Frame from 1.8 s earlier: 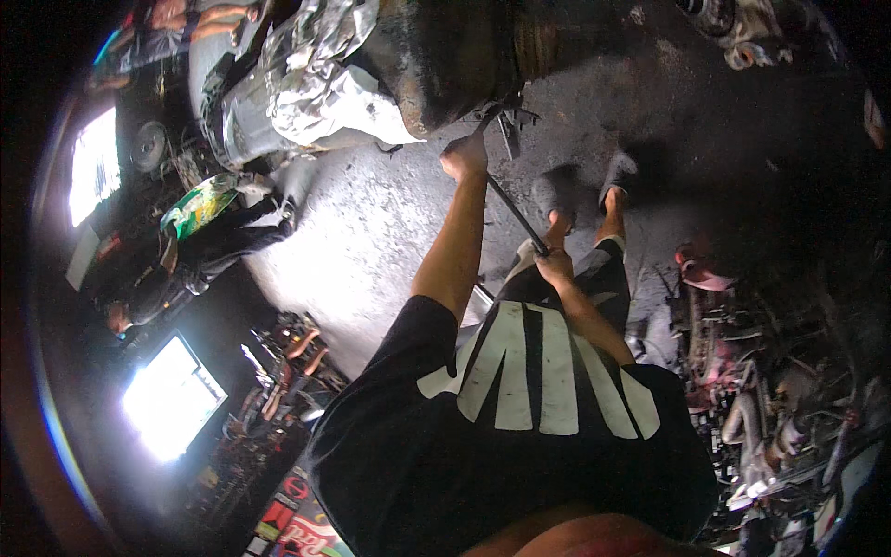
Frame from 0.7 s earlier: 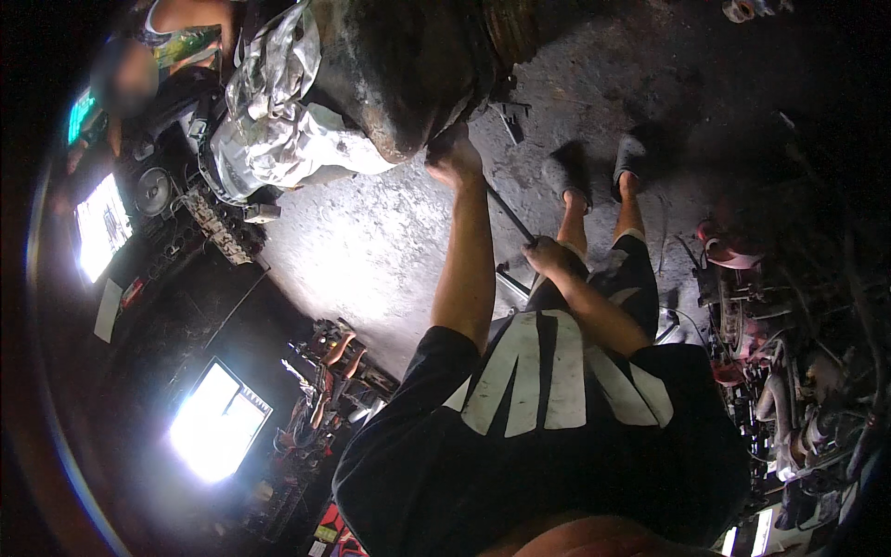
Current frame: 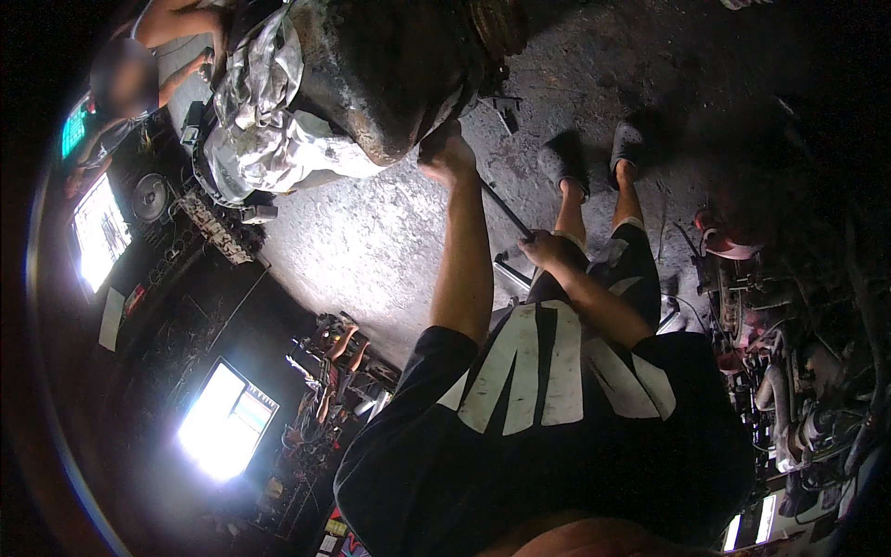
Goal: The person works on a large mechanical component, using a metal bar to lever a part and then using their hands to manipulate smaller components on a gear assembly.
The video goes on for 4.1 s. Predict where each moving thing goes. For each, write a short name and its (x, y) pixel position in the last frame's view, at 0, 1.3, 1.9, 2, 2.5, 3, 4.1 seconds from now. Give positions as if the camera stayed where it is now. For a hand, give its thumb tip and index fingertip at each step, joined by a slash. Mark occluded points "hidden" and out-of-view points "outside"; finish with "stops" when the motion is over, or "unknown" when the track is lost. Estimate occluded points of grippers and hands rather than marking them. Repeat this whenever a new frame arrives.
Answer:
long steel wrench bar: (503, 209) (581, 123) (382, 70) (356, 99) (283, 156) (288, 181) (295, 184)
left hand: (452, 121)/(445, 128) (492, 122)/(489, 133) (426, 94)/(393, 64) (395, 85)/(370, 69) (323, 152)/(308, 141) (322, 199)/(297, 178) (315, 197)/(287, 174)
right hand: (520, 239)/(528, 242) (662, 154)/(670, 146) (391, 12)/(377, 7) (333, 77)/(331, 75) (261, 183)/(237, 160) (299, 155)/(258, 167) (307, 165)/(271, 152)

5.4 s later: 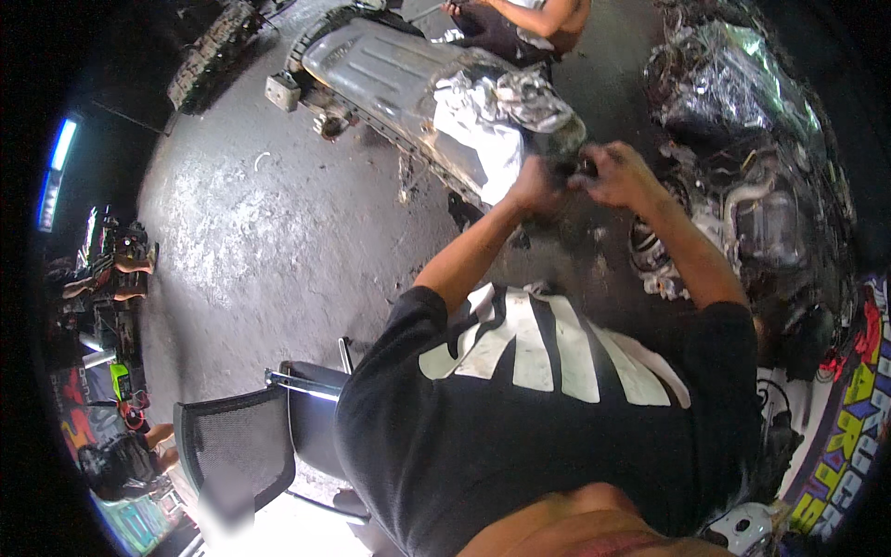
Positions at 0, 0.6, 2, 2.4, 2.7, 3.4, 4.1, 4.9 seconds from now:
long steel wrench bar: (574, 167) (566, 178) (569, 177) (561, 177) (560, 173) (549, 183) (554, 181) (577, 240)
left hand: (569, 185)/(574, 173) (572, 192)/(574, 175) (574, 196)/(573, 182) (573, 193)/(577, 183) (568, 192)/(574, 182) (559, 198)/(564, 188) (559, 197)/(565, 183) (526, 230)/(532, 239)
right hand: (592, 183)/(587, 160) (594, 183)/(584, 160) (585, 180)/(573, 156) (579, 198)/(557, 167) (580, 194)/(567, 165) (577, 190)/(565, 180) (593, 193)/(572, 173) (608, 221)/(613, 221)

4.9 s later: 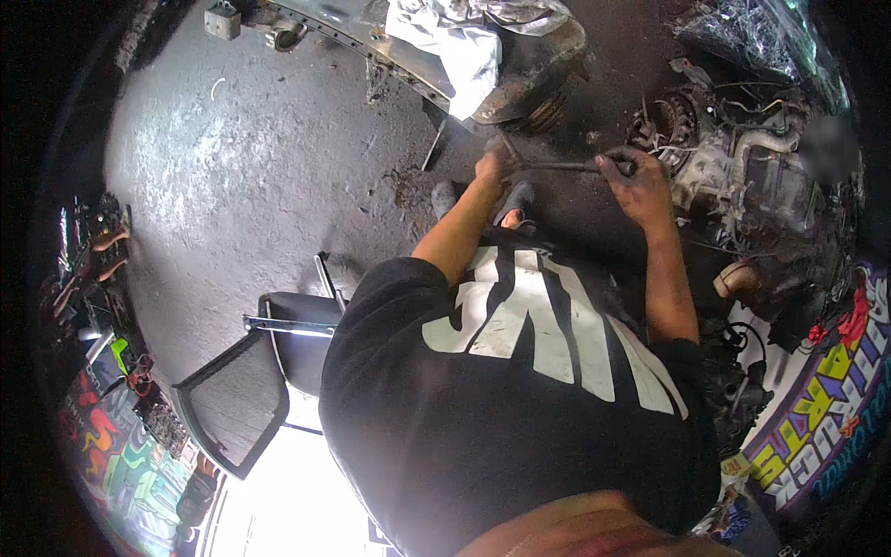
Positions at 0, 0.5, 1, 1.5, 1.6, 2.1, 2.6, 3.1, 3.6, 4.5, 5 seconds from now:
long steel wrench bar: (564, 166) (591, 178) (556, 204) (494, 237) (479, 236) (457, 163) (420, 179) (389, 254) (384, 265) (534, 207) (523, 189)
socket with extension shaft: (510, 149) (478, 151) (458, 197) (346, 259) (336, 273) (285, 143) (353, 93) (348, 185) (331, 212) (511, 145) (484, 140)
left hand: (505, 143)/(512, 152) (500, 164)/(510, 169) (469, 226)/(471, 222) (362, 311)/(372, 303) (347, 320)/(359, 317) (282, 198)/(297, 181) (280, 166)/(291, 173) (299, 262)/(301, 265) (294, 287)/(297, 287) (489, 159)/(485, 165) (468, 143)/(471, 142)
right hand: (604, 161)/(611, 160) (653, 173)/(655, 167) (619, 152)/(618, 155) (578, 180)/(573, 171) (560, 183)/(554, 169) (552, 159)/(550, 152) (528, 97)/(522, 66) (416, 62)/(405, 61) (438, 109)/(432, 79) (571, 234)/(576, 224) (555, 226)/(557, 210)

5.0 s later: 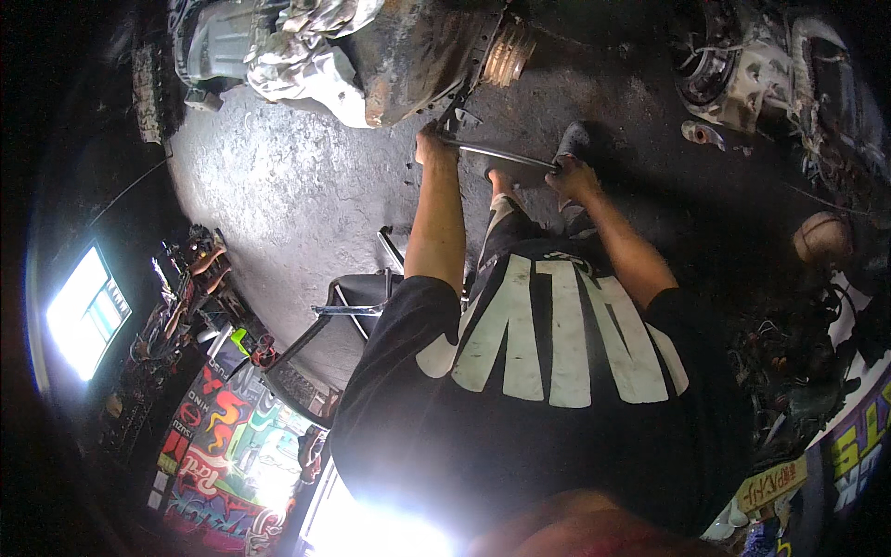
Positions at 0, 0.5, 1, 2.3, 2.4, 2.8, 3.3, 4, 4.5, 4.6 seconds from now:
long steel wrench bar: (504, 155) (504, 146) (514, 132) (535, 57) (528, 47) (394, 75) (339, 184) (363, 168) (373, 165) (380, 160)
socket with extension shaft: (448, 114) (443, 113) hidden (438, 99) (440, 98) hidden hidden hidden hidden hidden
left hand: (430, 125)/(434, 121) (424, 115)/(432, 111) (436, 92)/(451, 89) (401, 216)/(407, 221) (406, 211)/(413, 217) (501, 268)/(510, 271) (481, 263)/(493, 265) (431, 259)/(438, 262) (425, 267)/(430, 269) (420, 268)/(426, 271)
right hand: (551, 189)/(556, 167) (548, 169)/(558, 160) (556, 167)/(572, 153) (631, 7)/(626, 3) outside outside (334, 202)/(338, 183) (309, 133)/(322, 112) (359, 134)/(346, 118) (364, 126)/(354, 115)

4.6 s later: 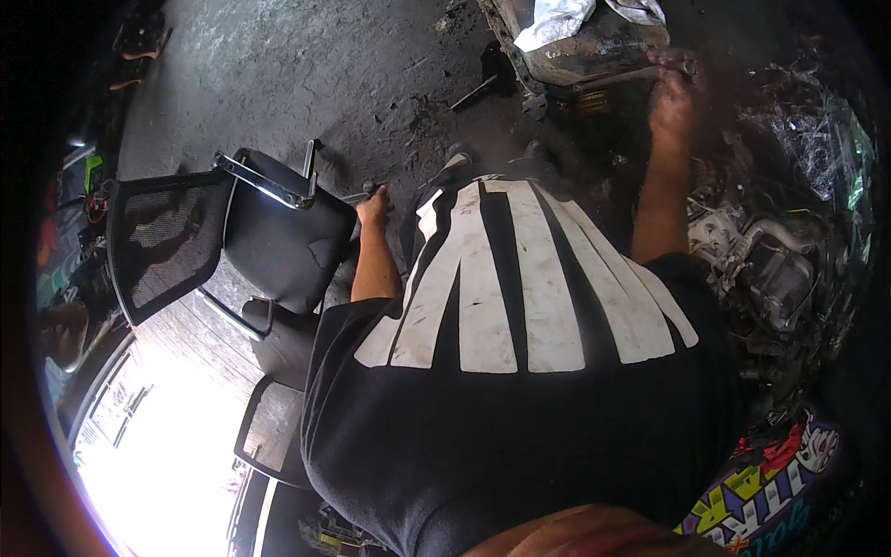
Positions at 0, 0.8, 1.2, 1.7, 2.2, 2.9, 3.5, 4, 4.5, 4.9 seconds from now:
long steel wrench bar: (615, 78) (618, 71) (623, 75) (644, 62) (642, 57) (653, 67) (648, 67) (614, 73) (630, 65) (655, 65)
left hand: (386, 185)/(385, 193) (389, 186)/(386, 192) (482, 101)/(477, 92) (648, 87)/(654, 63) (651, 76)/(661, 62) (667, 78)/(667, 59) (660, 82)/(672, 63) (634, 93)/(633, 78) (651, 63)/(648, 48) (663, 53)/(661, 43)
right hand: (653, 65)/(658, 57) (653, 43)/(655, 48) (664, 65)/(674, 56) (676, 60)/(690, 57) (675, 67)/(674, 44) (682, 71)/(678, 52) (681, 76)/(675, 54) (605, 189)/(600, 183) (614, 138)/(603, 143) (623, 92)/(622, 92)

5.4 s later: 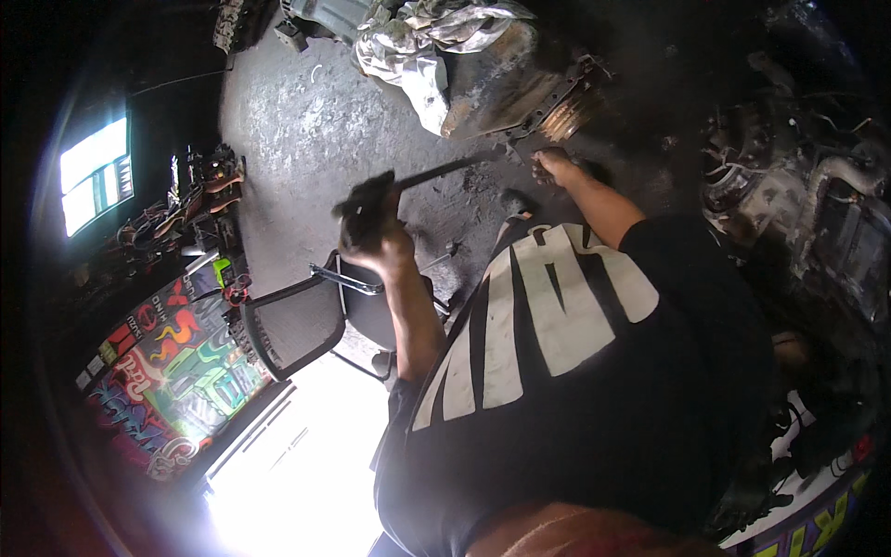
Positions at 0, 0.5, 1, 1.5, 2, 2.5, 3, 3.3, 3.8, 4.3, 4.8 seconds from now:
long steel wrench bar: (425, 177) (402, 243) (381, 252) (393, 236) (415, 248) (447, 224) (447, 231) (442, 231) (455, 230) (413, 252) (414, 236)
socket with extension shaft: (518, 156) (507, 144) (507, 147) (519, 155) (518, 149) (522, 159) (538, 168) (528, 170) (509, 173) (442, 167) (374, 172)
left hand: (391, 189)/(386, 188) (336, 274)/(330, 275) (329, 292)/(324, 292) (341, 286)/(335, 286) (367, 281)/(360, 282) (382, 270)/(377, 264) (402, 254)/(393, 250) (394, 246)/(385, 242) (384, 281)/(379, 280) (378, 288)/(381, 285) (410, 257)/(419, 251)
right hand: (532, 153)/(530, 159) (524, 120)/(517, 124) (517, 127)/(514, 134) (520, 170)/(528, 168) (517, 168)/(525, 162) (529, 168)/(528, 189) (557, 152)/(545, 157) (560, 140)/(550, 146) (528, 149)/(518, 157) (448, 163)/(431, 170) (387, 189)/(392, 187)

